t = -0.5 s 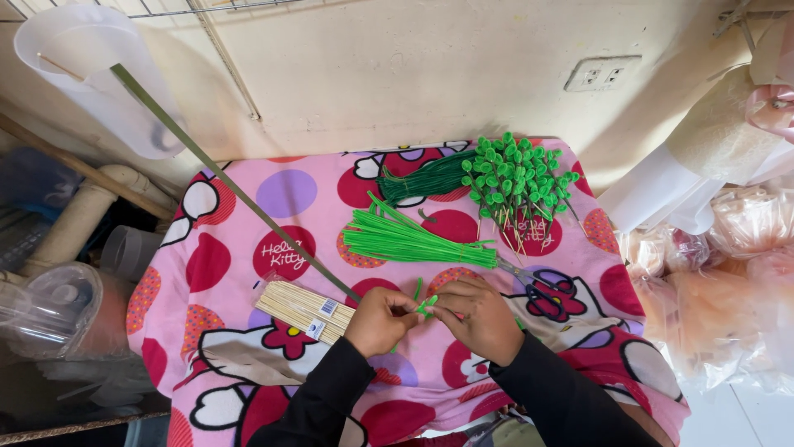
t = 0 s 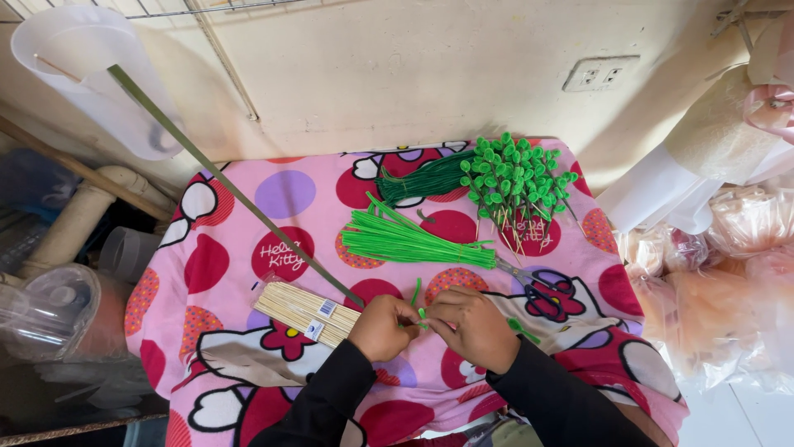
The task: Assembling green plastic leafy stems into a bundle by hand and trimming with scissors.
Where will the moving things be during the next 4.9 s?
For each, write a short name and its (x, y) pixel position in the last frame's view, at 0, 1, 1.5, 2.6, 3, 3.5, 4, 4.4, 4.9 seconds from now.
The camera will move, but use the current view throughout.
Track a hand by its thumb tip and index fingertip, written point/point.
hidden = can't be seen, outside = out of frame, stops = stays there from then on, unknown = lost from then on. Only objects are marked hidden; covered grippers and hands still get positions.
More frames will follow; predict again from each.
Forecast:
small twisted green pipe-cleaner leaf: (422, 313) (428, 325) (423, 311) (423, 312) (427, 315) (421, 331) (470, 275) (503, 316) (503, 316)
left hand: (418, 328)/(421, 334) (425, 331)/(429, 325) (417, 319)/(421, 314) (419, 320)/(422, 316) (416, 318)/(425, 312) (411, 326)/(413, 332) (412, 308)/(414, 302) (416, 320)/(418, 313) (411, 314)/(412, 314)
right hand: (422, 320)/(429, 324) (437, 325)/(437, 328) (431, 310)/(420, 308) (427, 307)/(420, 303) (435, 313)/(440, 326) (427, 335)/(442, 335) (487, 286)/(489, 284) (513, 301)/(517, 296) (453, 298)/(449, 296)

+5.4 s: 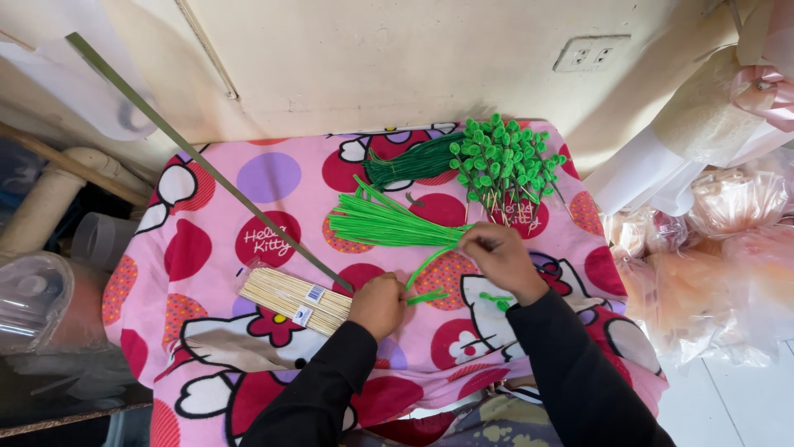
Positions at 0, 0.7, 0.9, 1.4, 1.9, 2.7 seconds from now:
short bright green pipe cleaner: (428, 261) (408, 315) (413, 319) (430, 325) (420, 278) (410, 269)
left hand: (399, 301)/(401, 302) (425, 286)/(429, 295) (426, 296)/(427, 292) (427, 309)/(429, 302) (406, 270)/(409, 269) (404, 266)/(402, 266)
right hand: (465, 247)/(456, 250) (432, 288)/(425, 285) (431, 287)/(426, 281) (432, 290)/(427, 288) (421, 275)/(418, 272) (416, 273)/(413, 272)

